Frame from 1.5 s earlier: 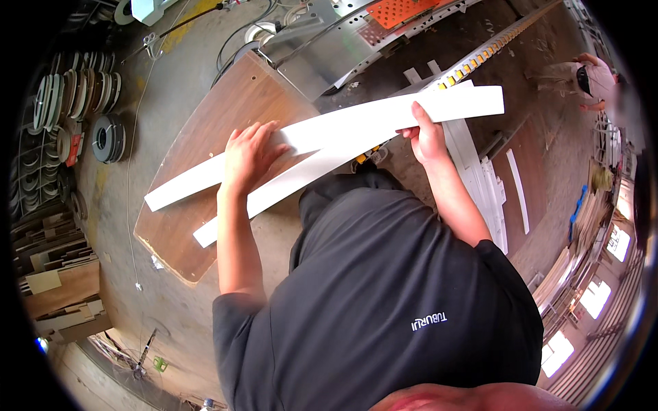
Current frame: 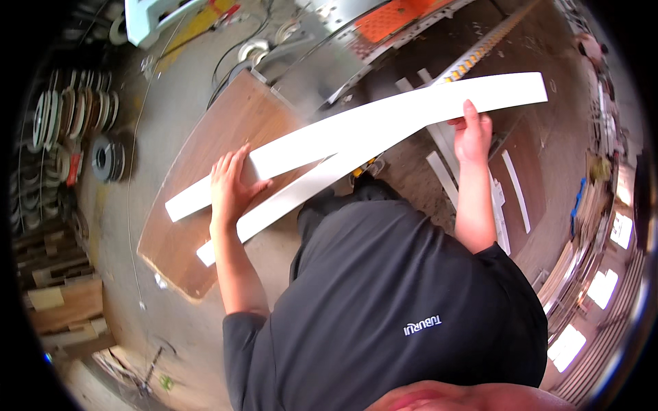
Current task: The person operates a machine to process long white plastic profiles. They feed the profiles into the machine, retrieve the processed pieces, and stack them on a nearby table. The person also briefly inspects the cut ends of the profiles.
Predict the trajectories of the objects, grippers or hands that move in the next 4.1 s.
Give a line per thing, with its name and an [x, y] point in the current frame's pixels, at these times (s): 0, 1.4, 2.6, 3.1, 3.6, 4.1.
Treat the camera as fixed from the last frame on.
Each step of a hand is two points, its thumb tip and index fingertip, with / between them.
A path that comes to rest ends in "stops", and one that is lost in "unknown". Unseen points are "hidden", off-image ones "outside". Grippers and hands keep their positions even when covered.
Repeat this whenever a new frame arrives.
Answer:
long white board with drilled holes: [334, 135] [432, 123] [440, 155] [440, 170] [441, 155] [392, 120]
left hand: [274, 182]/[247, 147] [322, 151]/[317, 131] [332, 166]/[330, 166] [342, 181]/[344, 170] [353, 178]/[347, 144] [316, 155]/[313, 140]
right hand: [466, 102]/[457, 96] [449, 138]/[445, 128] [485, 176]/[485, 134] [479, 185]/[479, 146] [465, 169]/[459, 155] [590, 240]/[599, 213]

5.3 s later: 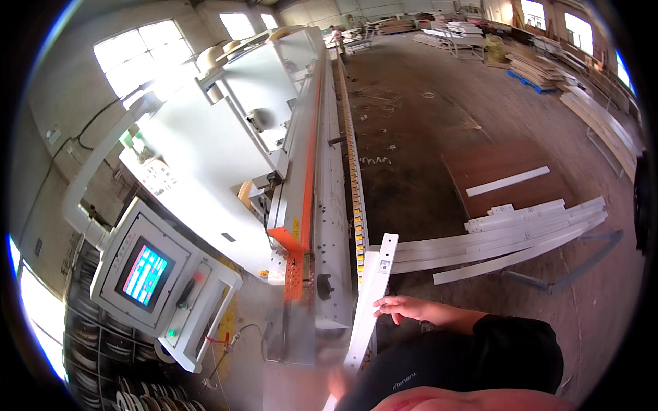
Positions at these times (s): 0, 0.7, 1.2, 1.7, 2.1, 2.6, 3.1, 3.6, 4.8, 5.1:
long white board with drilled holes: [367, 308] [363, 308] [363, 307] [363, 306] [362, 306] [359, 307] [365, 323] [364, 317] [369, 309] [368, 311]
left hand: [354, 372]/[339, 368] [356, 363]/[340, 358] [357, 362]/[338, 357] [357, 361]/[338, 356] [356, 361]/[339, 357] [353, 364]/[334, 358] [351, 369]/[359, 369] [343, 360]/[364, 363] [347, 354]/[358, 355] [346, 353]/[358, 355]
right hand: [383, 308]/[374, 306] [378, 319]/[372, 318] [381, 321]/[377, 322] [388, 320]/[384, 321] [389, 319]/[384, 320] [388, 317]/[384, 319] [422, 161]/[393, 166] [384, 283]/[381, 276] [379, 302]/[375, 290] [380, 307]/[375, 296]

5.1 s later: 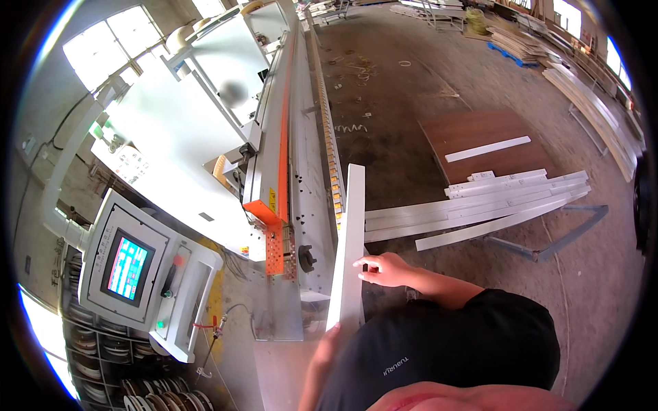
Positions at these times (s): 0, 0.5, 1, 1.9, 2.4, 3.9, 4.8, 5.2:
long white board with drilled holes: [352, 279] [351, 281] [355, 285] [357, 296] [354, 298] [354, 292] [360, 298] [362, 298]
left hand: [334, 325]/[345, 325] [336, 327]/[346, 326] [341, 323]/[351, 321] [343, 329]/[355, 329] [341, 331]/[353, 330] [342, 326]/[353, 327] [318, 393]/[328, 384] outside
right hand: [363, 275]/[358, 264] [367, 276]/[364, 271] [366, 283]/[371, 288] [360, 299]/[364, 304] [356, 301]/[360, 305] [363, 279]/[366, 286] [362, 278]/[361, 286] [364, 274]/[368, 285]

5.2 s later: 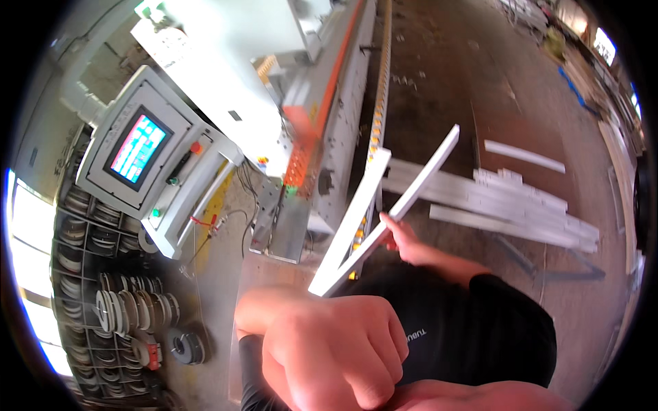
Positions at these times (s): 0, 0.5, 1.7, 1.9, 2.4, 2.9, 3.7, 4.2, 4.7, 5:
long white board with drilled holes: [372, 238] [367, 238] [343, 239] [336, 244] [294, 253] [279, 254] [279, 248] [286, 224] [290, 199] [295, 190]
left hand: outside [342, 263]/[326, 243] [329, 285]/[311, 264] [324, 286]/[306, 268] [284, 319]/[268, 309] [277, 303]/[264, 296] [271, 322]/[264, 316] [279, 300]/[273, 295] [283, 278]/[280, 274] [286, 276]/[285, 275]
right hand: [384, 215]/[382, 228] [381, 215]/[378, 221] [416, 157]/[381, 164] [382, 163]/[368, 172] [305, 230]/[312, 234] [283, 238]/[291, 245] [288, 231]/[296, 236] [290, 223]/[297, 230] [283, 253]/[292, 259] [289, 229]/[297, 236]

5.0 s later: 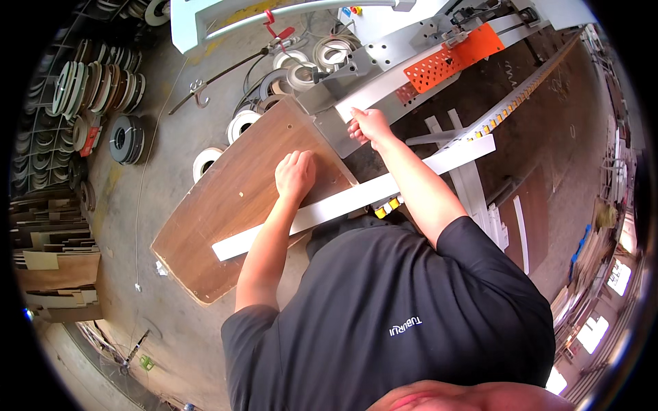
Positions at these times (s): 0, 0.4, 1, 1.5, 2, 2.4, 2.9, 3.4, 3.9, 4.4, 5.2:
long white board: [347, 201] [347, 201] [347, 201] [347, 201] [359, 188] [379, 197] [413, 222] [429, 246] [437, 253] [432, 251] [385, 225]
left hand: [310, 159]/[310, 156] [310, 158]/[310, 155] [310, 155]/[310, 153] [307, 154]/[307, 151] [351, 204]/[346, 176] [351, 213]/[352, 189] [370, 240]/[367, 206] [360, 246]/[358, 245] [367, 250]/[365, 241] [363, 254]/[369, 231] [370, 235]/[368, 219]
right hand: [351, 109]/[352, 123] [384, 84]/[384, 97] [396, 175]/[389, 174] [417, 231]/[415, 237] [413, 240]/[412, 241] [435, 211]/[431, 202] [467, 221]/[459, 213] [491, 259]/[483, 202] [504, 252]/[503, 209] [513, 253]/[499, 208] [502, 207]/[483, 191]

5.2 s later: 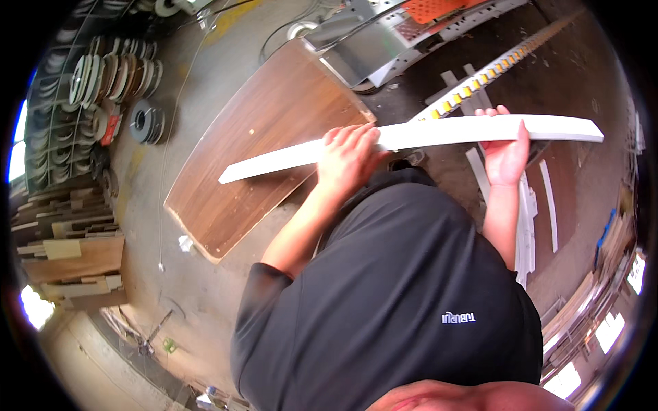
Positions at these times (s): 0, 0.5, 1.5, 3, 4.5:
long white board: [396, 137] [439, 128] outside [313, 88] [305, 91]
left hand: [382, 153]/[376, 131] [386, 123]/[375, 119] [88, 139]/outside [259, 158]/[245, 151] [259, 137]/[256, 124]
right hand: [523, 120]/[500, 107] [526, 139]/[523, 124] [406, 147]/[420, 99] [350, 67]/[354, 80] [359, 67]/[361, 79]

